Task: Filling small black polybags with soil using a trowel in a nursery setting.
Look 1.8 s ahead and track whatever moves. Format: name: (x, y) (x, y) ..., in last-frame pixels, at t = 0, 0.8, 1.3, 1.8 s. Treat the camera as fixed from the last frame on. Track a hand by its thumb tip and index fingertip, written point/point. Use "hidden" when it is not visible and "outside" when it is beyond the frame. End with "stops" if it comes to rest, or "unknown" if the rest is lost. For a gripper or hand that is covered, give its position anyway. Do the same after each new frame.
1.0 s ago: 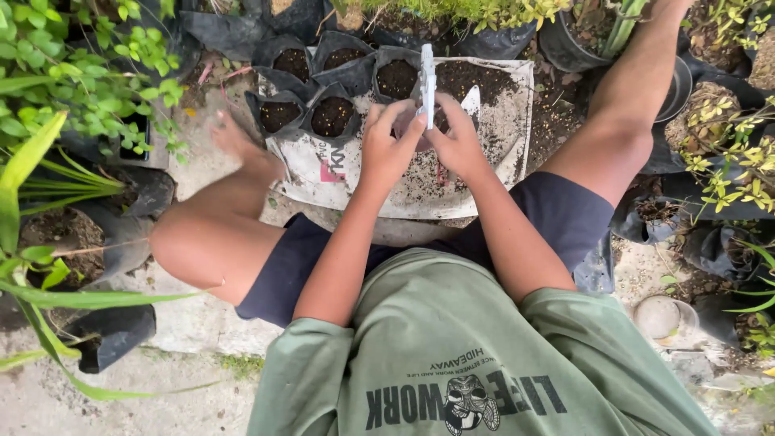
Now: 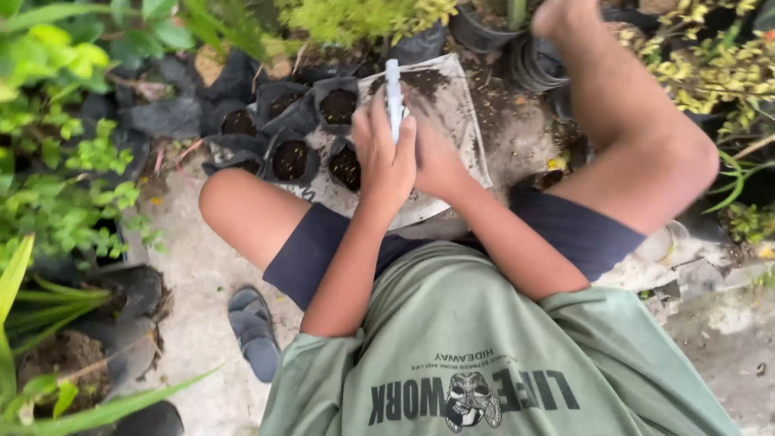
pink spray bottle with white nozzle: (395, 115) (586, 85) (531, 141) (541, 140)
left hand: (410, 124)/(386, 92) (597, 81)/(599, 44) (538, 68)/(538, 80) (521, 89)/(523, 88)
right hand: (392, 152)/(396, 112) (589, 94)/(600, 74) (539, 151)/(554, 143) (550, 136)/(561, 130)

